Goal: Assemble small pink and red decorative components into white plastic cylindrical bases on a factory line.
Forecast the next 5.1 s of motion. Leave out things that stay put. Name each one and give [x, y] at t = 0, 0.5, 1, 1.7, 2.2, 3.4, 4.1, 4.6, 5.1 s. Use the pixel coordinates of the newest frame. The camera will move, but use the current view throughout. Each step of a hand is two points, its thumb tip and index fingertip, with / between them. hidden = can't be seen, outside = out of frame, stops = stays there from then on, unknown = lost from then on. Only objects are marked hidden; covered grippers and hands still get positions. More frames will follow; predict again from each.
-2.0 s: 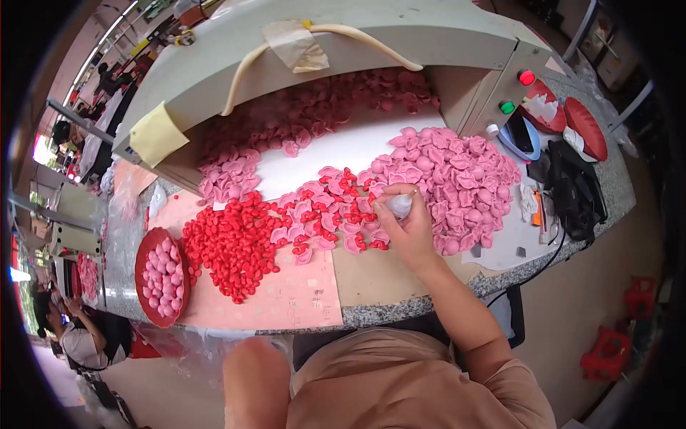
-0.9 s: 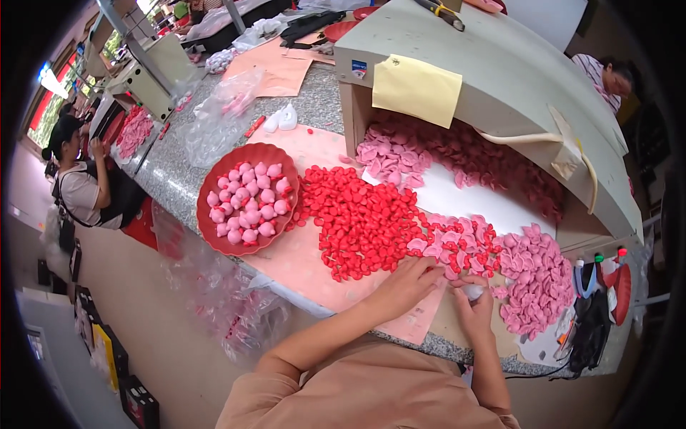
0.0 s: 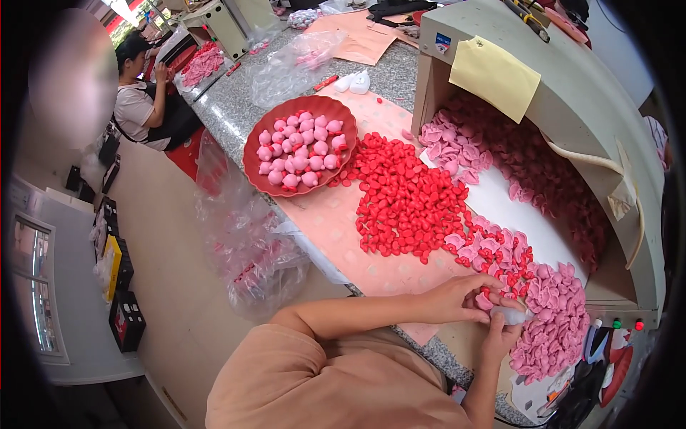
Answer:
small translucent glue bottle: [509, 315] [505, 311] [519, 308] [503, 309] [518, 315] [523, 308] [509, 308] stops
pink half shell with red feet: [485, 299] [473, 285] [474, 283] [470, 293] [482, 289] [462, 289] [459, 288] [459, 288] hidden
left hand: [484, 317]/[499, 289] [474, 292]/[484, 281] [474, 286]/[488, 269] [476, 287]/[490, 277] [476, 284]/[491, 273] [461, 292]/[473, 276] stops
right hand: [496, 312]/[503, 301] [491, 305]/[507, 298] [508, 311]/[512, 295] [486, 310]/[496, 300] [499, 315]/[511, 300] [525, 309]/[527, 302] [499, 308]/[510, 301] [494, 309]/[509, 301] [491, 308]/[509, 300]

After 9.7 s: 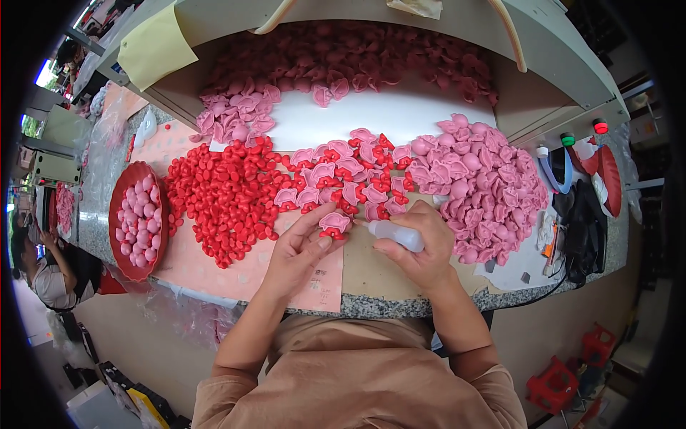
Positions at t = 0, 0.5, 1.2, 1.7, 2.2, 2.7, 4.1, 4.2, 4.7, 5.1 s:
left hand: [327, 239]/[329, 204] [330, 242]/[333, 207] [336, 244]/[331, 211] stops

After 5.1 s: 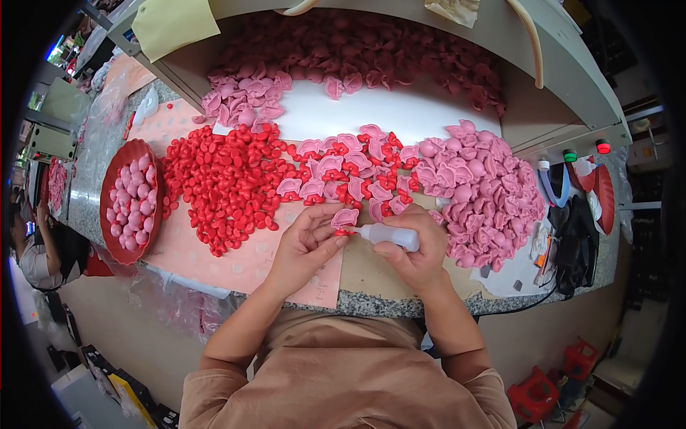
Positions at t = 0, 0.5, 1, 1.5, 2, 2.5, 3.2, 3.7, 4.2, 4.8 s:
small translucent glue bottle: [390, 236] [419, 221] [503, 249] [444, 244] [420, 262] [417, 271] [419, 266] [384, 261] [395, 250] [399, 248]
pink half shell with red feet: [344, 220] [335, 219] [319, 224] [322, 220] [330, 222] [335, 223] [347, 232] [344, 239] [352, 241] [362, 245]
plain pink half shell: hidden hidden hidden hidden [384, 248] [386, 259] [391, 250] [351, 240] [363, 239] [372, 242]
left hand: [341, 241]/[341, 206] [332, 236]/[330, 202] [295, 217]/[329, 200] [298, 215]/[326, 209] [306, 214]/[336, 213] [313, 218]/[338, 212] [327, 230]/[346, 217] [331, 234]/[353, 222] [339, 241]/[354, 228] [350, 248]/[359, 240]
right hand: [369, 250]/[389, 222] [405, 233]/[421, 211] [479, 237]/[495, 227] [422, 243]/[428, 229] [398, 261]/[403, 250] [394, 276]/[393, 250] [390, 264]/[392, 240] [359, 256]/[355, 231] [364, 257]/[365, 226] [370, 257]/[369, 233]

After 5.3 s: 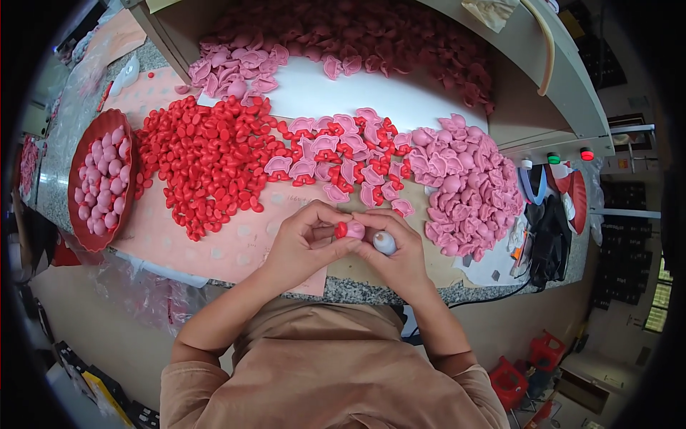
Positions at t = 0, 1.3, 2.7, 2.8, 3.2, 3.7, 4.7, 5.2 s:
small translucent glue bottle: [384, 242] [388, 197] [406, 201] [401, 199] [400, 193] [399, 192] [393, 199] [379, 203]
pink half shell with red feet: [344, 231] [340, 184] [367, 186] [364, 186] [363, 180] [361, 180] [346, 187] [344, 188]
plain pink half shell: [356, 230] [348, 183] [372, 181] [369, 181] [367, 174] [365, 174] [353, 183] [351, 186]
left hand: [349, 243]/[350, 221] [321, 189]/[326, 168] [344, 189]/[346, 180] [342, 186]/[346, 180] [341, 178]/[346, 173] [341, 179]/[348, 173] [328, 192]/[327, 177] [329, 192]/[332, 176]
right hand: [354, 247]/[357, 218] [355, 200]/[363, 177] [381, 197]/[383, 180] [384, 195]/[382, 176] [386, 187]/[381, 163] [386, 188]/[381, 165] [360, 201]/[372, 178] [343, 203]/[353, 169]

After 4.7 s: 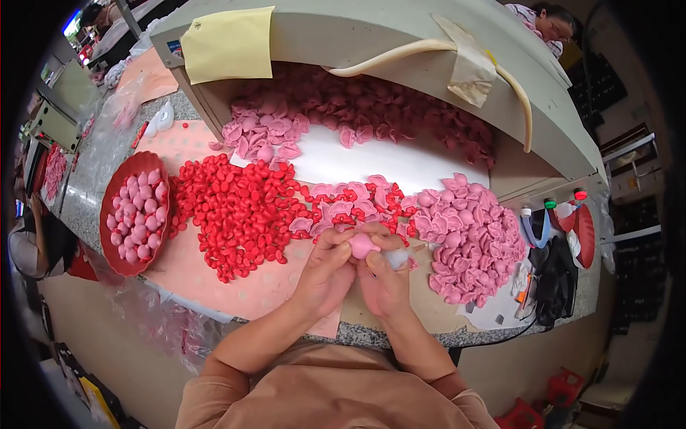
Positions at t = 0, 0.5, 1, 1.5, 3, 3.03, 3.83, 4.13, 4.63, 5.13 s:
small translucent glue bottle: [396, 257] [384, 261] [383, 271] [382, 262] [392, 256] [393, 256] [386, 251] [383, 254] [392, 269] [394, 255]
pink half shell with red feet: [357, 248] [355, 249] [356, 256] [355, 248] [360, 247] [361, 247] [359, 245] [350, 243] [349, 262] [362, 252]
plain pink half shell: [362, 245] [361, 247] [362, 255] [360, 248] [372, 246] [373, 246] [370, 244] [359, 244] [355, 261] [368, 250]
left hand: [342, 251]/[341, 239] [342, 252]/[345, 239] [341, 259]/[342, 247] [342, 254]/[341, 237] [363, 262]/[359, 238] [363, 262]/[359, 238] [362, 261]/[355, 236] [363, 263]/[357, 234] [344, 268]/[345, 250] [352, 262]/[356, 246]
right hand: [368, 260]/[378, 241] [354, 261]/[363, 232] [347, 269]/[360, 244] [350, 263]/[360, 236] [375, 255]/[367, 231] [375, 256]/[367, 231] [380, 248]/[364, 236] [354, 258]/[365, 229] [362, 274]/[367, 254] [382, 261]/[380, 241]

